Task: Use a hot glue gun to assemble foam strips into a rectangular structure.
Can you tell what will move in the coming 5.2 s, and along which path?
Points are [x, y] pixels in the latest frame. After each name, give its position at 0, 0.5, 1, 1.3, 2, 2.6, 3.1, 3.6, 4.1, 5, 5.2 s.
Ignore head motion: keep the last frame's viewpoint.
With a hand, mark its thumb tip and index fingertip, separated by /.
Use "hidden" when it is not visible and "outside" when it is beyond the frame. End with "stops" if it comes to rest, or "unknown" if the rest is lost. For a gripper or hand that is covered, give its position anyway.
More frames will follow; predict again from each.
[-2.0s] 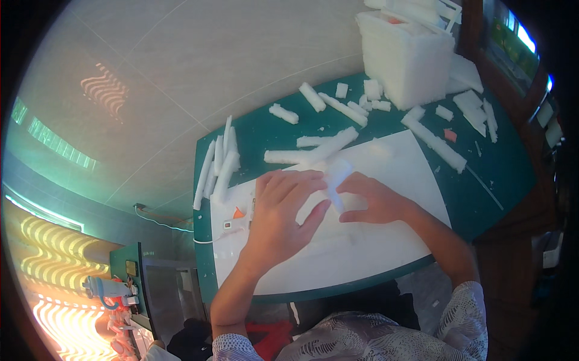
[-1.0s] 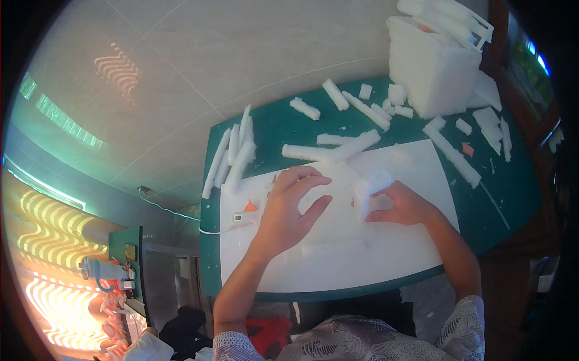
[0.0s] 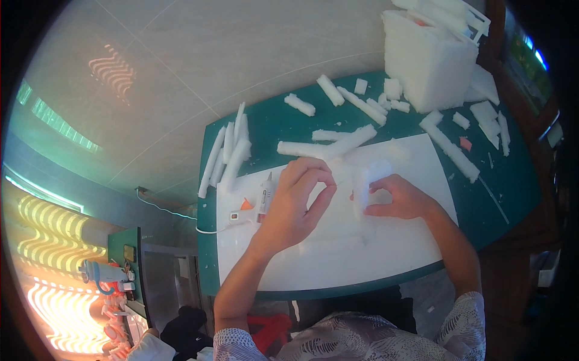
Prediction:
white foam frame assembly: [365, 185] [364, 184] [361, 185] [364, 185] [360, 185] [363, 187] [364, 188] [380, 183] [373, 185] [333, 198] [333, 205]
left hand: [331, 193]/[329, 186] [273, 193]/[271, 189] [217, 204]/[218, 202] [262, 200]/[260, 196] [289, 201]/[292, 194] [177, 222]/[172, 216] [182, 223]/[172, 221] [203, 225]/[195, 225] [200, 229]/[197, 224] [252, 232]/[251, 222] [302, 228]/[303, 208]
right hand: [366, 213]/[358, 194] [365, 213]/[356, 191] [364, 214]/[354, 188] [365, 214]/[356, 189] [362, 216]/[352, 190] [364, 214]/[355, 191] [367, 211]/[361, 194] [384, 201]/[374, 180] [373, 210]/[364, 192] [368, 204]/[355, 187] [365, 208]/[354, 193]

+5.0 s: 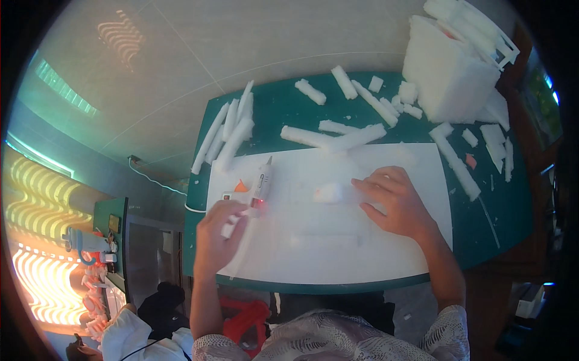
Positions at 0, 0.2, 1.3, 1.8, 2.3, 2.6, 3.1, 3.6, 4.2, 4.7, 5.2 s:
white foam frame assembly: [333, 193] [331, 200] [346, 198] stops
white hot glue gun: [261, 185] [261, 185] [261, 185] [261, 185] [261, 185] [261, 185] [250, 214] [257, 212] [259, 212] [258, 216] [286, 210]
left hand: [244, 218]/[244, 207] [296, 220]/[302, 199] [304, 210]/[305, 195] [305, 210]/[308, 194] [232, 205]/[240, 187] [235, 210]/[243, 188] [239, 230]/[245, 213] [252, 229]/[258, 221] [255, 229]/[254, 229] [253, 234]/[257, 229] [273, 226]/[275, 219]
right hand: [367, 204]/[357, 185] [364, 207]/[355, 191] [385, 209]/[382, 188] stops

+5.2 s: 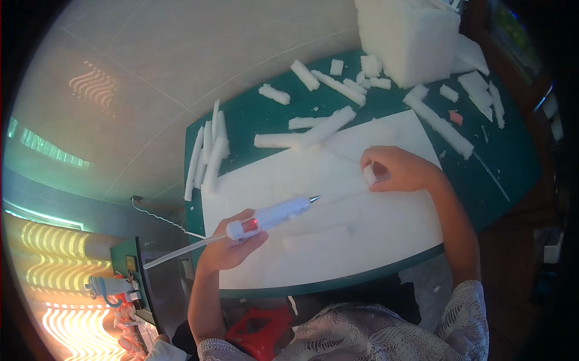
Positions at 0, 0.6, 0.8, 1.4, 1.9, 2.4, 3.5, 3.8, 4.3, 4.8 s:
white foam frame assembly: [330, 190] [332, 187] [332, 186] [336, 189] [335, 189] [333, 189] [330, 191] [330, 193] [350, 181] [352, 184]
white foam strip: [317, 237] [317, 237] [317, 237] [317, 237] [317, 237] [317, 237] [317, 237] [329, 226] [359, 173] [361, 176]
white hot glue gun: [271, 217] [317, 192] [316, 193] [317, 192] [318, 192] [289, 205] [235, 209] stops
left hand: [263, 235]/[264, 228] [307, 212]/[305, 206] [306, 214]/[304, 207] [307, 212]/[302, 207] [310, 213]/[307, 205] [277, 225]/[278, 209] [260, 244]/[262, 227] [329, 248]/[338, 232] [345, 189]/[356, 173] [344, 189]/[356, 174]

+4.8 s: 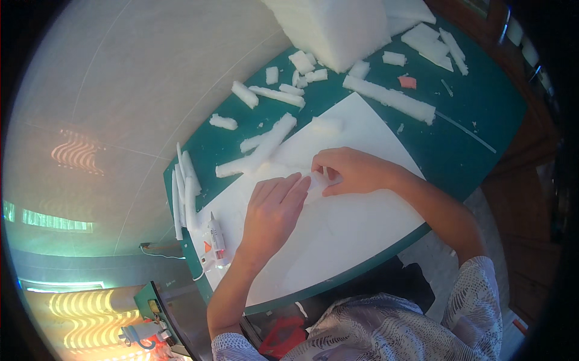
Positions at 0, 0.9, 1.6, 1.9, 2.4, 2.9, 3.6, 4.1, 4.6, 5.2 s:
white foam frame assembly: [312, 189] [313, 186] [292, 201] [295, 199] [294, 198] [291, 199] [294, 200] [293, 203] [291, 204] [295, 201]
white foam strip: [313, 181] [310, 180] [288, 193] [291, 191] [290, 192] [288, 193] [291, 193] stops
left hand: [301, 198]/[307, 181] [306, 198]/[302, 184] [264, 231]/[254, 211] [271, 227]/[258, 207] [282, 212]/[279, 195] [276, 215]/[274, 203] [282, 216]/[280, 205] [286, 220]/[267, 197] [271, 232]/[253, 212] [271, 227]/[257, 212]
right hand: [329, 196]/[321, 177] [330, 190]/[315, 173] [334, 183]/[327, 170] [335, 184]/[325, 169] [333, 185]/[322, 171] [335, 186]/[314, 167] [335, 186]/[316, 169] [330, 191]/[314, 177] [327, 189]/[317, 177] [330, 188]/[319, 176]

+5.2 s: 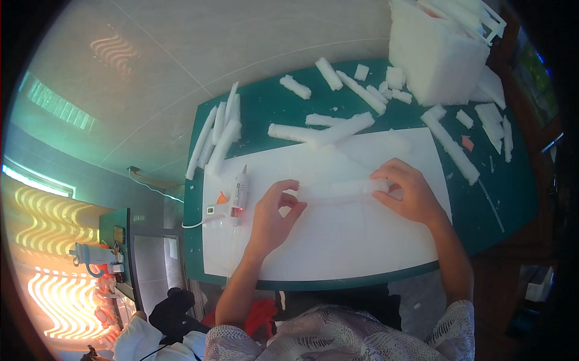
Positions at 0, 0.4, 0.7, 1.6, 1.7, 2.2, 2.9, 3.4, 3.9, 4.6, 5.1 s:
white foam frame assembly: [341, 192] [342, 192] [341, 193] [342, 193] [343, 192] [341, 193] [341, 191] [344, 191] [345, 192] [357, 190] [365, 189]
white foam strip: [341, 187] [342, 187] [342, 188] [342, 189] [343, 189] [341, 189] [341, 188] [345, 188] [346, 188] [357, 185] [365, 184]
white hot glue gun: [239, 193] [239, 193] [239, 193] [239, 193] [239, 193] [238, 194] [247, 215] [261, 209] [259, 212] [224, 168] [225, 174]
left hand: [302, 207]/[296, 186] [303, 207]/[297, 187] [302, 207]/[297, 188] [215, 218]/[214, 201] [217, 221]/[219, 202] [222, 221]/[221, 197] [235, 227]/[234, 206] [246, 232]/[252, 217] [250, 232]/[251, 222] [226, 192]/[233, 166] [230, 197]/[237, 173]
right hand: [378, 195]/[377, 180] [375, 196]/[374, 181] [374, 197]/[373, 182] [375, 196]/[372, 181] [375, 196]/[373, 181] [373, 198]/[371, 182] [371, 199]/[370, 185] [374, 197]/[372, 181] [374, 198]/[374, 182] [387, 194]/[385, 180] [393, 196]/[393, 179]

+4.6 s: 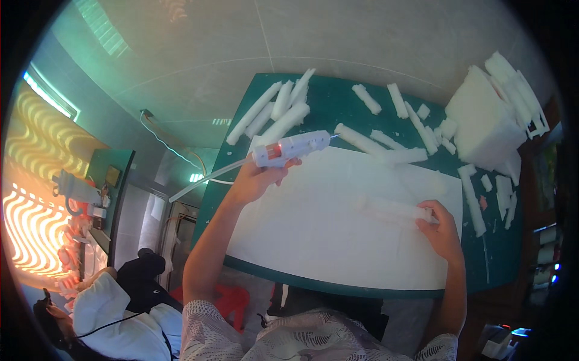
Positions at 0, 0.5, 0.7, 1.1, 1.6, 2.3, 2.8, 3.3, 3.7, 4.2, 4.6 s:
white foam frame assembly: [394, 210] [401, 212] [405, 211] [405, 207] [396, 210] [388, 209] [391, 211] [392, 213] [393, 212] [411, 208] [410, 209]
white foam strip: [395, 207] [402, 208] [406, 207] [406, 203] [397, 208] [389, 207] [391, 209] [392, 213] [393, 211] [412, 206] [411, 206]
white hot glue gun: [293, 147] [291, 154] [293, 153] [299, 161] [295, 172] stops
left hand: [280, 172]/[293, 148] [282, 178]/[296, 157] [284, 177]/[296, 158] [291, 177]/[292, 163] [272, 198]/[278, 180] [348, 213]/[351, 194] [346, 214]/[352, 198] [346, 214]/[354, 199] [350, 212]/[355, 198] [368, 208]/[372, 186] [366, 213]/[374, 184]
right hand: [418, 222]/[420, 210] [424, 225]/[428, 211] [428, 222]/[431, 207] [431, 220]/[434, 204] [417, 223]/[419, 209] [411, 223]/[414, 209] [413, 225]/[417, 211] [416, 228]/[419, 213] [418, 226]/[420, 212] [436, 224]/[439, 209] [438, 228]/[443, 210]

